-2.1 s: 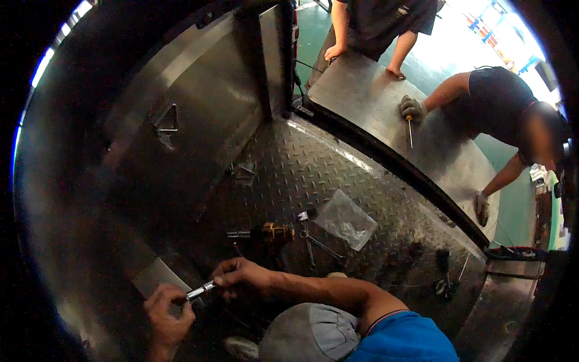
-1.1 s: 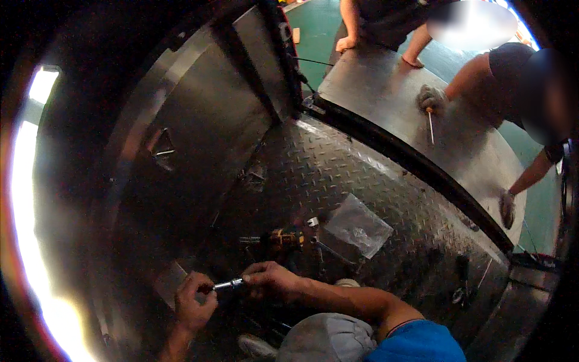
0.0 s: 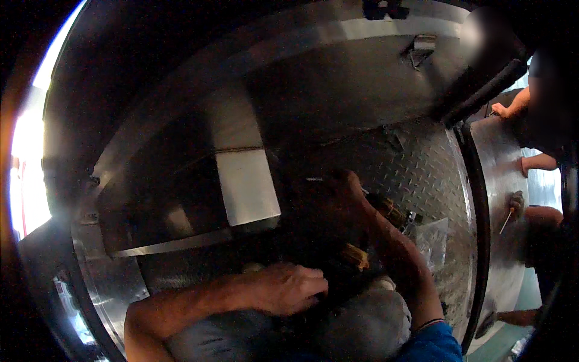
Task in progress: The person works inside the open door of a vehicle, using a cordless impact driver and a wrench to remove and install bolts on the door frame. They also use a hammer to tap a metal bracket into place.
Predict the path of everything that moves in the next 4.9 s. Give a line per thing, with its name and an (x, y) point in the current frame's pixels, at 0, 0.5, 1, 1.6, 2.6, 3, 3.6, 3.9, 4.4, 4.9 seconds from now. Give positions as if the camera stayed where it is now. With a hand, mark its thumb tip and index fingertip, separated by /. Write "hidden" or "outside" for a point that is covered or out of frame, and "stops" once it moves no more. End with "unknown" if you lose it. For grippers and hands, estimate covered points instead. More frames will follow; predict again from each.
yellow and black cordless impact driver: (378, 217) (381, 223) (376, 221) (374, 222) (374, 229) (392, 236) (450, 276) (451, 282) (448, 277) (446, 278)
chrome socket extension tool: (316, 179) (299, 156) stops
silver combination wrench: (395, 244) (395, 244) (395, 244) (395, 244) (395, 244) (395, 244) (395, 244) (406, 227) (376, 227) (397, 230)
chrome deep socket: hidden (360, 186) (355, 184) (353, 183) (354, 188) (374, 186) (485, 230) (481, 239) (474, 231) (471, 233)
left hand: (314, 301)/(321, 292) (319, 279)/(326, 269) (329, 258)/(335, 251) (338, 234)/(339, 225) (312, 179)/(316, 172) (326, 188)/(330, 175) (356, 235)/(355, 232) (398, 240)/(399, 230) (374, 231)/(373, 220) (401, 242)/(402, 238)
right hand: (325, 180)/(327, 178) (381, 235)/(380, 228) (371, 227)/(365, 227) (368, 218)/(360, 219) (366, 225)/(358, 226) (388, 234)/(375, 230) (463, 275)/(457, 268) (461, 281)/(457, 269) (456, 273)/(450, 262) (453, 280)/(446, 272)

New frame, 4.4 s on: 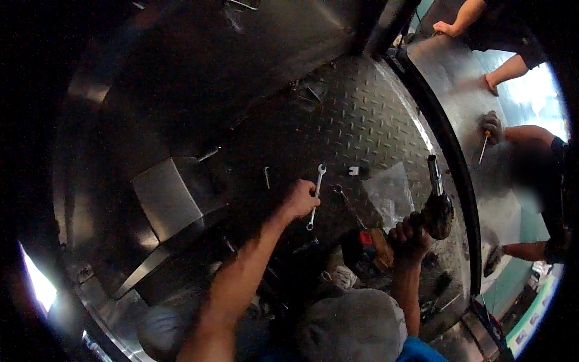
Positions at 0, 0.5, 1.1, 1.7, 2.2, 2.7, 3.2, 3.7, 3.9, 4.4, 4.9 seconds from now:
yellow and black cordless impact driver: (413, 235) (410, 237) (400, 229) (381, 204) (411, 78) (273, 118) (219, 121) (216, 118) (213, 116) (211, 127) (210, 123)
silver combination wrench: (317, 196) (338, 194) (295, 211) (243, 271) (141, 233) hidden hidden (98, 8) (103, 10) stops
chrome deep socket: (434, 172) (432, 174) (405, 166) (365, 131) outside (246, 5) (189, 28) (189, 27) (191, 28) (194, 30) (200, 37)
left hand: (315, 201)/(314, 189) (348, 205)/(349, 201) (274, 217)/(287, 212) (237, 308)/(263, 270) (152, 251)/(164, 214) unknown
right hand: (423, 228)/(413, 215) (423, 236)/(411, 229) (402, 232)/(389, 221) (381, 206)/(367, 199) (390, 75)/(368, 54) (274, 104)/(262, 88) (219, 101)/(213, 92) (221, 99)/(202, 90) (221, 96)/(200, 87) (222, 99)/(197, 96) (219, 102)/(197, 96)

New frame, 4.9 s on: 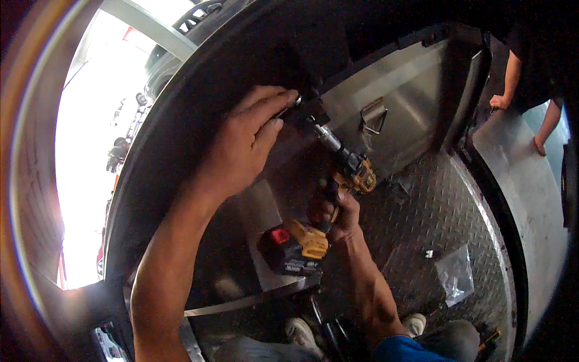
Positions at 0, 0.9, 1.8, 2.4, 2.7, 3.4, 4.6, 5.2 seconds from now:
yellow and black cordless impact driver: (329, 206) (323, 210) (346, 226) (490, 92) (457, 53) (399, 16) (394, 296) (395, 297)
silver combination wrench: (283, 110) (282, 107) (279, 98) (262, 91) (257, 91) (265, 86) (348, 254) (288, 250)
chrome deep socket: (325, 136) (324, 134) (351, 149) (393, 50) (334, 60) (304, 70) (372, 259) (319, 264)
left hand: (279, 119)/(293, 95) (276, 119)/(292, 93) (274, 107)/(287, 82) (262, 93)/(265, 68) (259, 93)/(259, 68) (263, 91)/(267, 67) (370, 262)/(371, 246) (312, 267)/(311, 255)
right hand: (339, 193)/(319, 183) (342, 191)/(321, 184) (364, 214)/(346, 204) (487, 45)/(459, 45) (450, 52)/(416, 25) (394, 41)/(402, 35) (392, 299)/(377, 283) (388, 312)/(393, 304)

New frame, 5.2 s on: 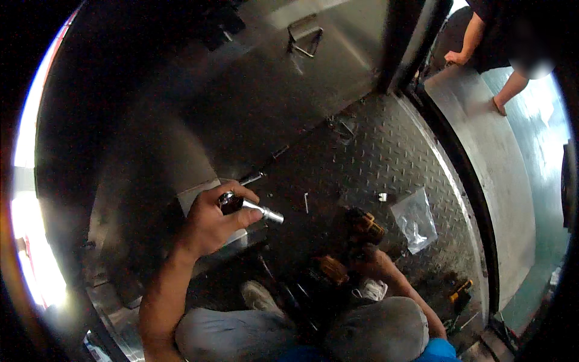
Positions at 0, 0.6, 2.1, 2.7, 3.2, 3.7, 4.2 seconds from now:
yellow and black cordless impact driver: (355, 246) (340, 253) stops
silver combination wrench: (226, 200) (146, 59) (191, 32) (178, 41) (185, 43) (227, 151) (282, 109)
chrome deep socket: (264, 213) (286, 81) (250, 44) (239, 41) (241, 44) (265, 45) (275, 46)
left hand: (256, 218)/(253, 203) (177, 55)/(175, 25) (185, 40)/(212, 5) (184, 42)/(208, 4) (188, 45)/(209, 8) (243, 136)/(243, 135) (249, 53)/(259, 52)
right hand: (350, 263)/(353, 254) (294, 113)/(298, 102) (257, 64)/(261, 45) (246, 58)/(256, 35) (243, 59)/(256, 39) (252, 54)/(261, 45) (268, 46)/(279, 37)

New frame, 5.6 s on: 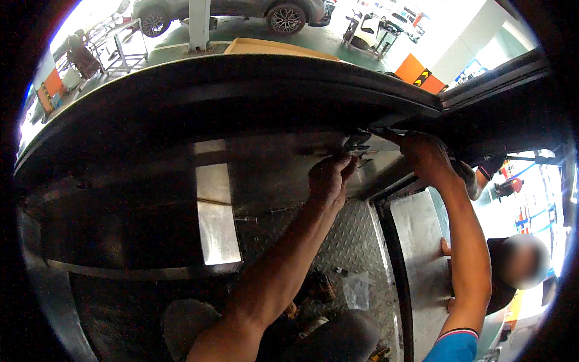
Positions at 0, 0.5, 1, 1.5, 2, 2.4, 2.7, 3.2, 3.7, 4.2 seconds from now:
silver combination wrench: (391, 136) (370, 156) (396, 132) (365, 150) (392, 141) (402, 132) (376, 146) (394, 142) (401, 132) (400, 142)
right hand: (411, 152)/(395, 135) (378, 182)/(375, 151) (411, 155)/(397, 137) (374, 182)/(372, 149) (399, 170)/(395, 143) (408, 157)/(397, 144) (383, 178)/(375, 149) (409, 164)/(400, 139) (411, 149)/(402, 134) (403, 166)/(399, 140)

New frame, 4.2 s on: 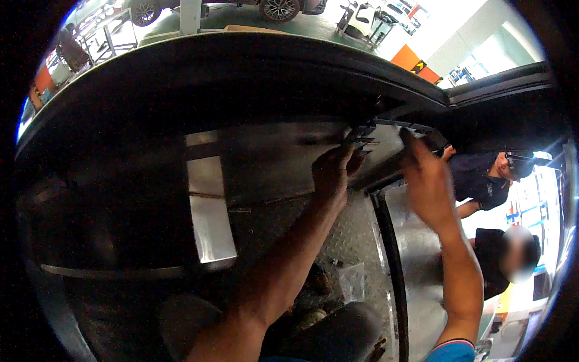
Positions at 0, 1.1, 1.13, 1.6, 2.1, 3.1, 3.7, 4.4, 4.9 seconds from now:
silver combination wrench: (407, 138) hidden hidden (395, 148) (391, 145) (386, 155) (371, 162) (384, 143) (379, 157)
left hand: (349, 145)/(355, 149) (347, 145)/(348, 139) (349, 145)/(349, 139) (343, 153)/(348, 149) (341, 157)/(342, 151) (337, 166)/(339, 160) (329, 157)/(330, 151) (337, 155)/(341, 149) (335, 154)/(336, 147)
right hand: (409, 163)/(406, 136) (299, 177)/(302, 147) (272, 178)/(277, 142) (411, 178)/(408, 161) (415, 165)/(405, 155) (404, 177)/(397, 161) (376, 188)/(376, 168) (404, 171)/(402, 158) (392, 180)/(390, 163)

